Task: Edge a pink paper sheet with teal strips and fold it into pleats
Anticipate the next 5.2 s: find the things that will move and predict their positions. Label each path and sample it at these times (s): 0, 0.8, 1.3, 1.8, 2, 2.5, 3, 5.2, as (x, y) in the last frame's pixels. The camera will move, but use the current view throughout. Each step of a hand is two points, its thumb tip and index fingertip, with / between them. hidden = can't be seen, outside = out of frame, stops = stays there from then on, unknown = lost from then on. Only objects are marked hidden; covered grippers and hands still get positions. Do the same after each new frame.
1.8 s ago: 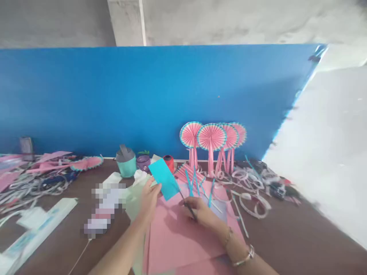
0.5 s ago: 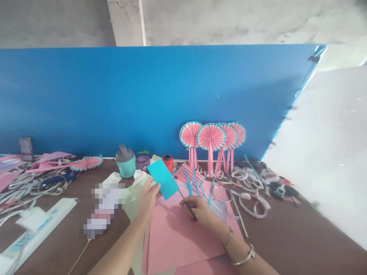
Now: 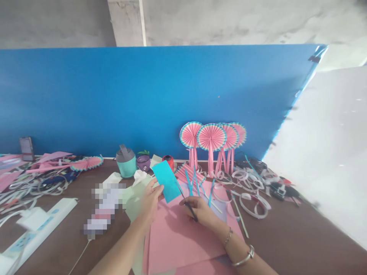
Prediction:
teal paper sheet: (167, 181) (172, 185) (172, 185) (173, 186) (176, 190) (179, 191) (179, 191) (185, 200)
left hand: (167, 183)/(165, 178) (172, 186)/(170, 181) (171, 186)/(170, 182) (173, 187)/(172, 181) (177, 190)/(176, 183) (179, 192)/(179, 186) (179, 192)/(178, 187) (187, 201)/(186, 195)
right hand: (181, 209)/(180, 208) (183, 207)/(187, 208) (182, 205)/(186, 208) (184, 207)/(180, 194) (186, 207)/(184, 188) (186, 204)/(185, 188) (185, 203)/(184, 189) (188, 199)/(188, 188)

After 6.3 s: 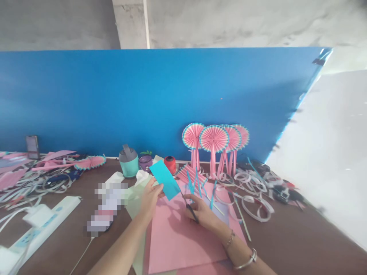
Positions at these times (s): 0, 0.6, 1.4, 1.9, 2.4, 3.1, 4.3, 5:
teal paper sheet: (165, 180) (167, 181) (168, 184) (166, 180) (169, 183) (173, 186) (175, 186) (179, 193)
left hand: (167, 183)/(165, 178) (168, 183)/(166, 178) (168, 183)/(165, 180) (168, 183)/(166, 179) (171, 186)/(170, 180) (175, 188)/(174, 184) (176, 188)/(176, 183) (181, 195)/(182, 190)
right hand: (182, 212)/(181, 199) (183, 211)/(181, 200) (183, 212)/(180, 209) (188, 214)/(180, 209) (185, 211)/(181, 208) (183, 210)/(183, 210) (186, 209)/(185, 209) (186, 207)/(183, 198)

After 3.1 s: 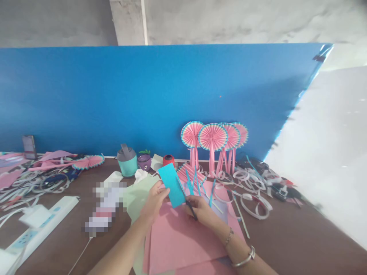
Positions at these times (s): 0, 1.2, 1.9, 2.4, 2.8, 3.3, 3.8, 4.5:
teal paper sheet: (172, 185) (173, 185) (178, 192) (179, 193) (179, 193) (179, 193) (180, 195) (180, 197)
left hand: (174, 186)/(173, 182) (175, 187)/(175, 182) (180, 193)/(181, 188) (181, 195)/(183, 189) (181, 195)/(183, 189) (182, 195)/(184, 189) (183, 197)/(185, 193) (185, 199)/(185, 197)
right hand: (182, 208)/(182, 208) (185, 208)/(184, 208) (185, 205)/(182, 197) (187, 206)/(184, 205) (186, 205)/(183, 205) (187, 205)/(184, 205) (185, 204)/(181, 203) (186, 204)/(181, 203)

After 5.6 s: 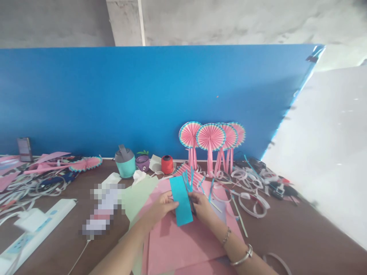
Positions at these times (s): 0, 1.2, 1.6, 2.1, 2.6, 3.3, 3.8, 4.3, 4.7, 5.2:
teal paper sheet: (181, 200) (163, 181) (164, 180) (164, 180) (163, 181) (162, 181) (162, 181) (169, 186) stops
left hand: (185, 202)/(187, 198) (166, 183)/(164, 181) (167, 183)/(164, 181) (167, 183)/(164, 181) (167, 183)/(164, 181) (166, 183)/(164, 181) (166, 183)/(164, 182) (172, 188)/(172, 186) stops
right hand: (184, 204)/(184, 203) (179, 213)/(179, 213) (179, 213)/(178, 213) (179, 213)/(179, 214) (179, 213)/(179, 213) (185, 212)/(180, 212) (182, 212)/(179, 211) stops

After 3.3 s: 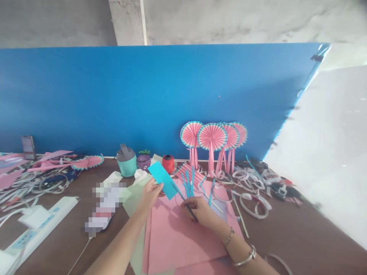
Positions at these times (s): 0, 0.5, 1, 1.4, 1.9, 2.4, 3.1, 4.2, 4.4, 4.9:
teal paper sheet: (163, 180) (163, 180) (170, 185) (170, 185) (170, 186) (173, 190) (176, 193) (177, 194) (178, 197) (181, 200)
left hand: (167, 182)/(165, 180) (167, 182)/(165, 181) (173, 187)/(173, 185) (173, 187)/(174, 186) (173, 186)/(174, 185) (177, 191)/(179, 189) (180, 194)/(183, 192) (180, 196)/(183, 194) (183, 199)/(184, 197) (186, 201)/(187, 197)
right hand: (186, 212)/(180, 212) (183, 212)/(180, 210) (182, 210)/(179, 208) (185, 209)/(180, 207) (182, 209)/(180, 208) (184, 211)/(183, 209) (182, 209)/(180, 206) (181, 205)/(181, 205) stops

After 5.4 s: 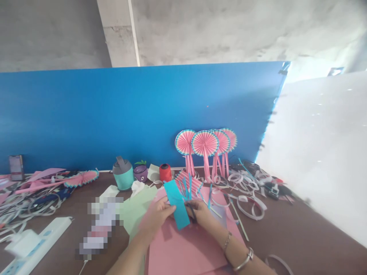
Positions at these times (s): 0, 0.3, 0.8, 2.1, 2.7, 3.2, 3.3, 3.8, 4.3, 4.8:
teal paper sheet: (177, 204) (171, 198) (171, 197) (157, 190) (173, 196) (188, 237) (188, 243) (190, 253) (192, 254) (193, 262)
black-handled scissors: (191, 211) (193, 199) (200, 196) (195, 204) (204, 194) (211, 190) (210, 190) (212, 189) (213, 185) (219, 191)
pink paper sheet: (183, 247) (183, 247) (183, 247) (183, 247) (192, 230) (187, 231) stops
left hand: (180, 205)/(182, 201) (174, 198)/(173, 201) (174, 198)/(172, 206) (161, 191)/(157, 198) (173, 197)/(171, 204) (183, 249)/(180, 254) (182, 254)/(178, 257) (182, 262)/(176, 265) (185, 263)/(178, 268) (185, 271)/outside
right hand: (180, 209)/(184, 214) (190, 195)/(185, 201) (191, 195)/(192, 191) (191, 207)/(190, 199) (194, 193)/(198, 186) (202, 187)/(207, 181) (201, 188)/(206, 181) (205, 185)/(210, 180) (215, 192)/(217, 186) (215, 195)/(217, 192)

